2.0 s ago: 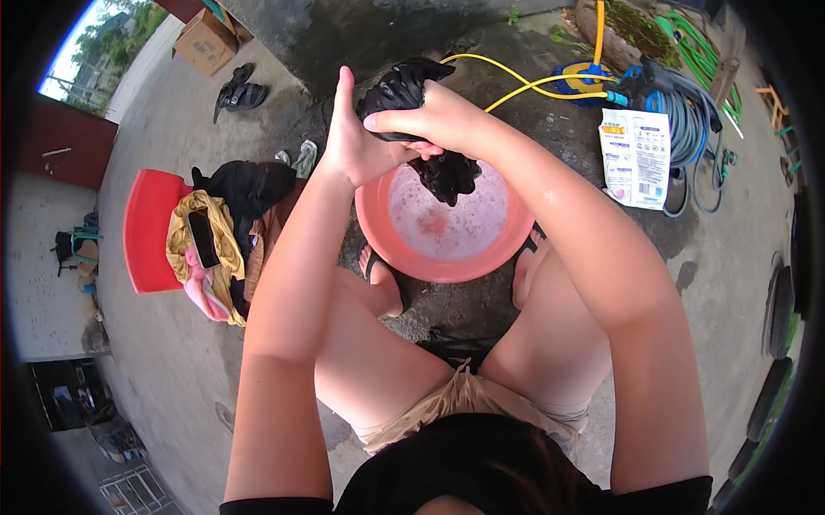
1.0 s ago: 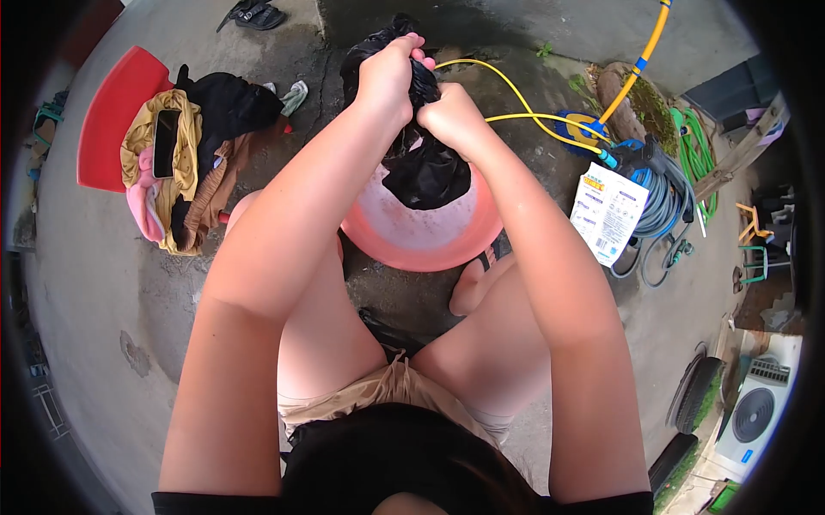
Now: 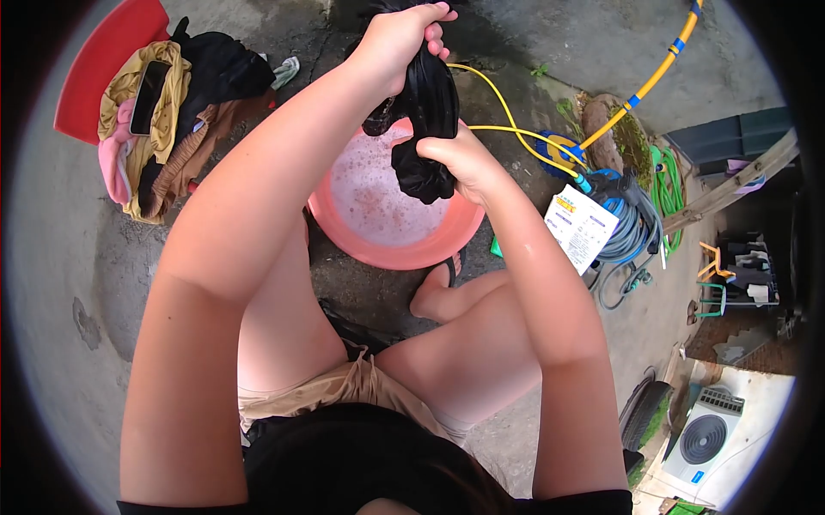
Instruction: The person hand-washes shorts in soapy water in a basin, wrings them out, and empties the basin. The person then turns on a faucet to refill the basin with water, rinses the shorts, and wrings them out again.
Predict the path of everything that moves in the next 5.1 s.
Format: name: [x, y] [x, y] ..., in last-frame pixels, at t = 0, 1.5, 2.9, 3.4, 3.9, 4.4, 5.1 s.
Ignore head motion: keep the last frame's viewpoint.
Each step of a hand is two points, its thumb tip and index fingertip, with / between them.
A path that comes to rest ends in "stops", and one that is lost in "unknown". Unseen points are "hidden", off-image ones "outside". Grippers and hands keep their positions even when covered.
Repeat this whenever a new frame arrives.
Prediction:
black shorts: [425, 97] [451, 133] [448, 101] [424, 129] [457, 110] [469, 87] [446, 65]
left hand: [440, 5]/[450, 18] [509, 132]/[506, 141] [462, 50]/[480, 71] [437, 99]/[455, 117] [454, 65]/[440, 69] [500, 96]/[490, 174] [442, 37]/[453, 43]
right hand: [415, 143]/[410, 125] [492, 79]/[481, 69] [486, 112]/[555, 34] [483, 124]/[502, 79] [515, 105]/[523, 66] [523, 96]/[531, 60] [446, 107]/[480, 68]

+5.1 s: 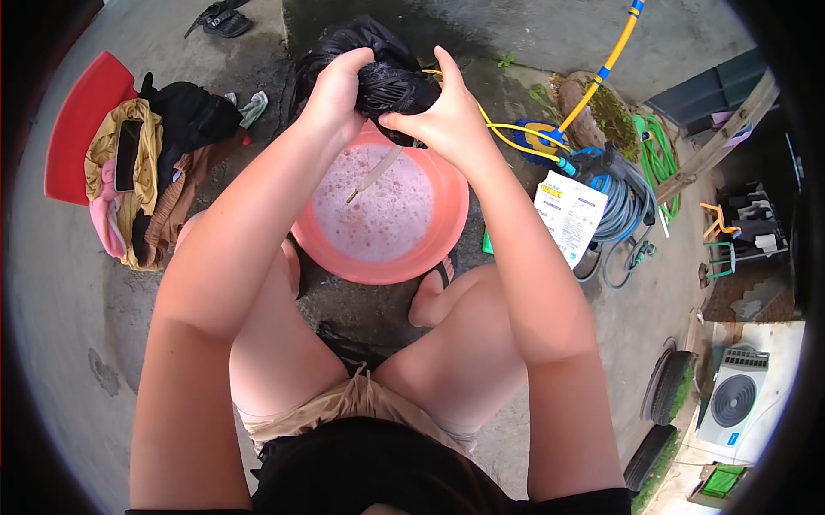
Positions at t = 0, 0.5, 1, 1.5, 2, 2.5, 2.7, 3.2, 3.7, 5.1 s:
black shorts: [380, 80] [382, 99] [385, 99] [381, 92] [380, 87] [377, 86] [374, 84] [348, 80] [321, 81] [272, 102]
left hand: [371, 53]/[386, 55] [384, 62]/[394, 65] [390, 54]/[402, 63] [395, 42]/[401, 47] [375, 32]/[383, 42] [364, 33]/[365, 42] [360, 35]/[361, 45] [338, 28]/[348, 35] [305, 21]/[324, 27] [283, 52]/[278, 51]
right hand: [386, 121]/[417, 73] [382, 134]/[383, 95] [384, 125]/[373, 114] [378, 110]/[370, 95] [366, 120]/[359, 129] [360, 120]/[377, 134] [357, 120]/[371, 134] [345, 136]/[361, 149] [369, 139]/[370, 178] [384, 272]/[373, 279]

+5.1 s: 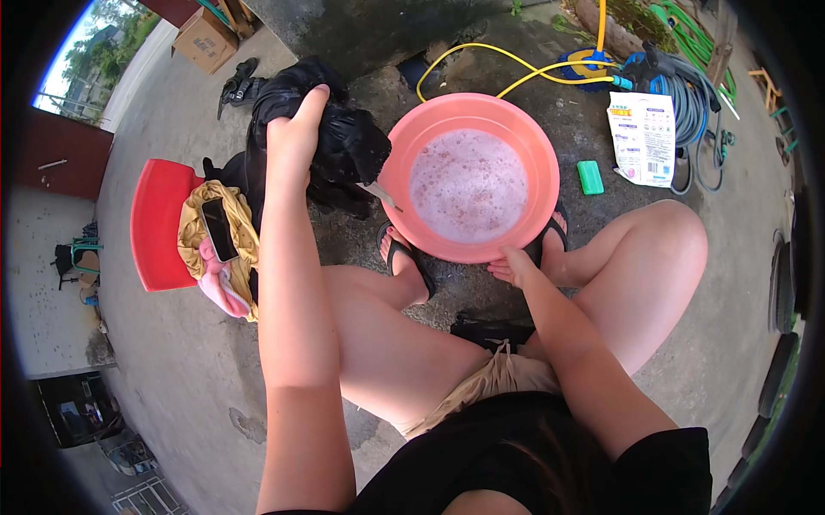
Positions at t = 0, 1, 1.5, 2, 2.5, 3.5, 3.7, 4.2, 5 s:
black shorts: [335, 131] [335, 134] [337, 135] [339, 134] [339, 134] [338, 134] [338, 134] [332, 132] [302, 135]
pink plastic basin: [469, 179] [470, 180] [469, 180] [469, 179] [469, 179] [469, 179] [469, 178] [466, 168] [462, 130]
left hand: [322, 88]/[316, 89] [326, 89]/[321, 89] [329, 89]/[323, 92] [331, 87]/[326, 94] [333, 87]/[327, 99] [330, 89]/[324, 85] [331, 88]/[324, 90] [323, 85]/[316, 98] [277, 91]/[275, 98]

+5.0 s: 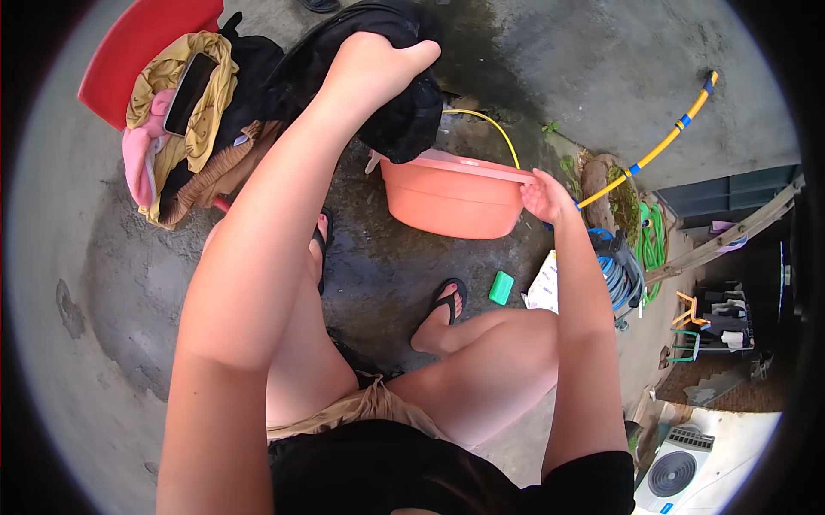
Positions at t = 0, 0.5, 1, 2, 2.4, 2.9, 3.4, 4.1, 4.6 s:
black shorts: [393, 103] [398, 104] [402, 114] [417, 123] [416, 121] [410, 117] [412, 110] [438, 96] [456, 105]
pink plastic basin: [454, 191] [462, 191] [483, 183] [483, 186] [489, 194] [466, 174] [449, 181] [436, 201] [436, 201]
left hand: [432, 53]/[404, 47] [441, 55]/[408, 57] [442, 62]/[404, 67] [457, 66]/[440, 69] [457, 65]/[439, 68] [453, 61]/[436, 61] [463, 69]/[419, 72] [480, 105]/[452, 100] [497, 131]/[487, 111]
right hand: [534, 170]/[529, 179] [524, 159]/[524, 162] [523, 167]/[524, 164] [525, 175]/[526, 170] [540, 180]/[538, 179] [529, 173]/[523, 175] [486, 224]/[481, 238] [543, 122]/[546, 119] unknown

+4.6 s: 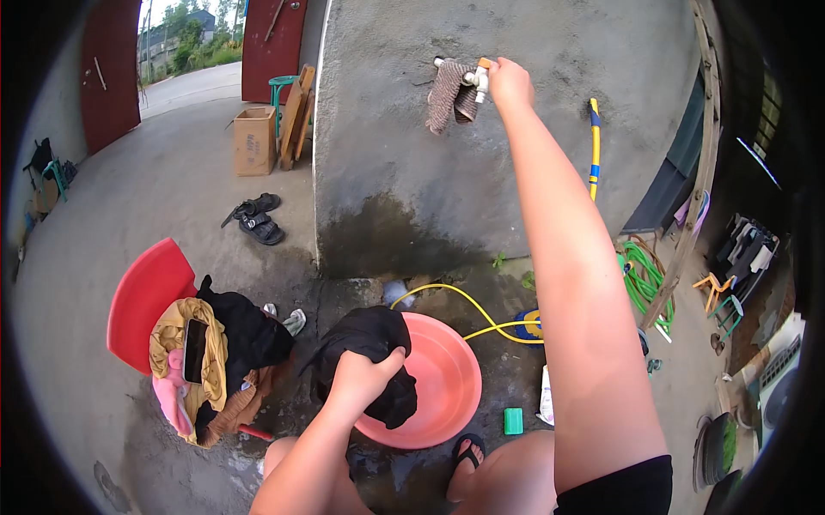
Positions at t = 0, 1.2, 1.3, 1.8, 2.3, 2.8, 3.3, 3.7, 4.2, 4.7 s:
black shorts: [367, 350] [377, 363] [383, 367] [391, 361] [372, 349] [404, 368] [431, 388] [451, 387] [464, 404] [483, 393]
white faucet with orange handle: [485, 71] [504, 78] [504, 78] [499, 74] [490, 72] [495, 94] stops
left hand: [400, 357]/[391, 341] [384, 330]/[380, 328] [391, 333]/[387, 331] [402, 336]/[395, 334] [395, 339]/[389, 328] [408, 324]/[413, 328] [423, 329]/[439, 334] [440, 337]/[455, 346] [445, 359]/[449, 368] [450, 376]/[450, 360]
right hand: [492, 62]/[497, 65] [440, 363]/[436, 353] [446, 353]/[445, 340] [480, 102]/[505, 84] [478, 91]/[505, 80] [443, 375]/[435, 369] [465, 377]/[465, 384] [490, 354]/[474, 372] [529, 346]/[517, 365] [538, 337]/[528, 350]

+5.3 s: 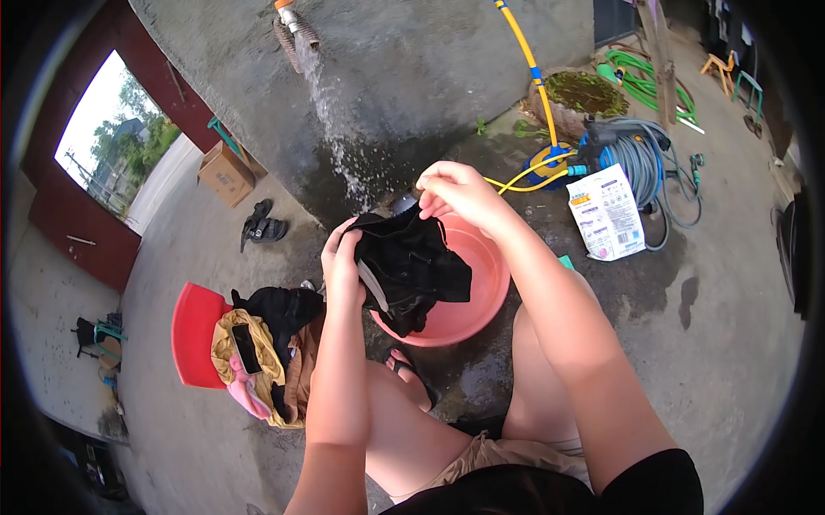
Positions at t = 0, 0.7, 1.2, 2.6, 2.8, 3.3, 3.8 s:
black shorts: [410, 265] [431, 262] [443, 245] [396, 249] stops
left hand: [355, 233]/[360, 218] [400, 258]/[381, 219] [425, 293]/[401, 265] [312, 228]/[309, 233] [313, 228]/[311, 234] [317, 229]/[314, 233] [319, 229]/[319, 234]
right hand: [421, 184]/[420, 188] [415, 181]/[422, 181] [433, 166]/[438, 162] [466, 157]/[465, 142] [464, 159]/[462, 143] stops

